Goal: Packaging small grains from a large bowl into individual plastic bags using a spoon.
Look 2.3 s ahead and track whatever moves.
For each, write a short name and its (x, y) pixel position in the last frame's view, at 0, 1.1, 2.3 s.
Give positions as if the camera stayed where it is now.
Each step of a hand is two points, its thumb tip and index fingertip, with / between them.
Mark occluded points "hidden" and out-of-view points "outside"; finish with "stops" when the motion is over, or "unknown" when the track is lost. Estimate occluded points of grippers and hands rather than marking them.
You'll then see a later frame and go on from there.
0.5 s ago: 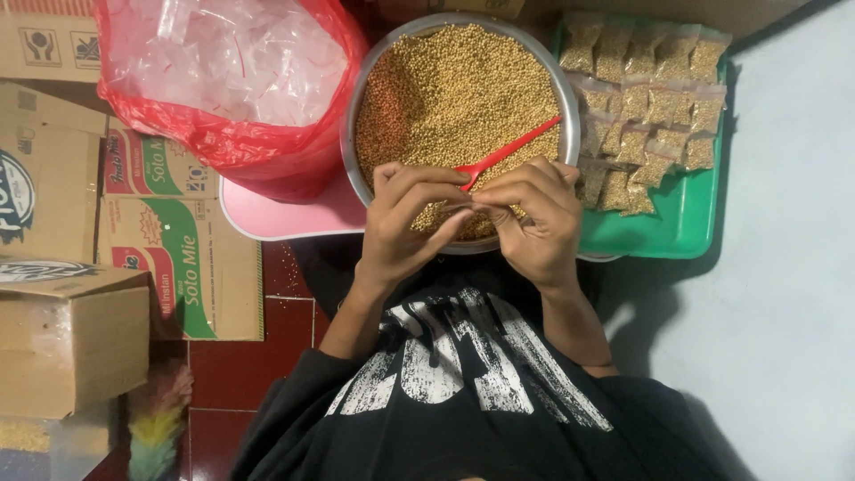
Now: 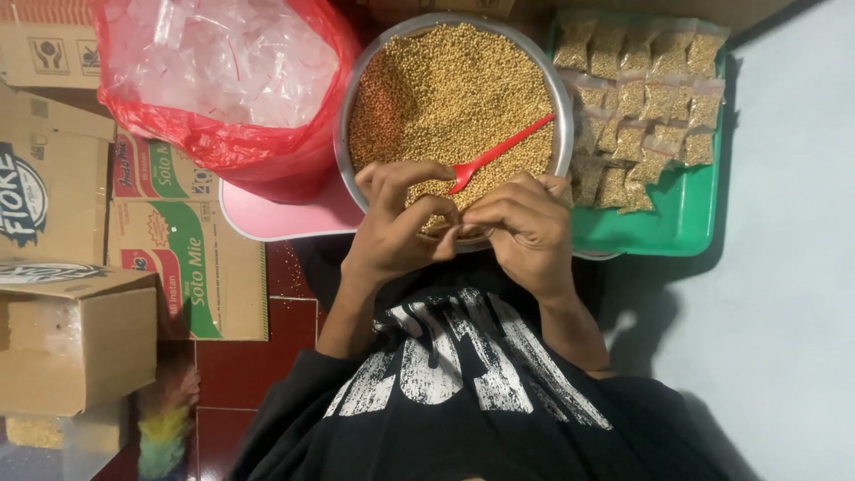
small grain-filled plastic bag: (464, 227) (648, 57) (629, 63)
left hand: (468, 220)/(447, 219) (367, 237)/(349, 214) (484, 199)/(487, 175)
right hand: (462, 210)/(463, 224) (634, 69)/(637, 71) (492, 199)/(510, 162)

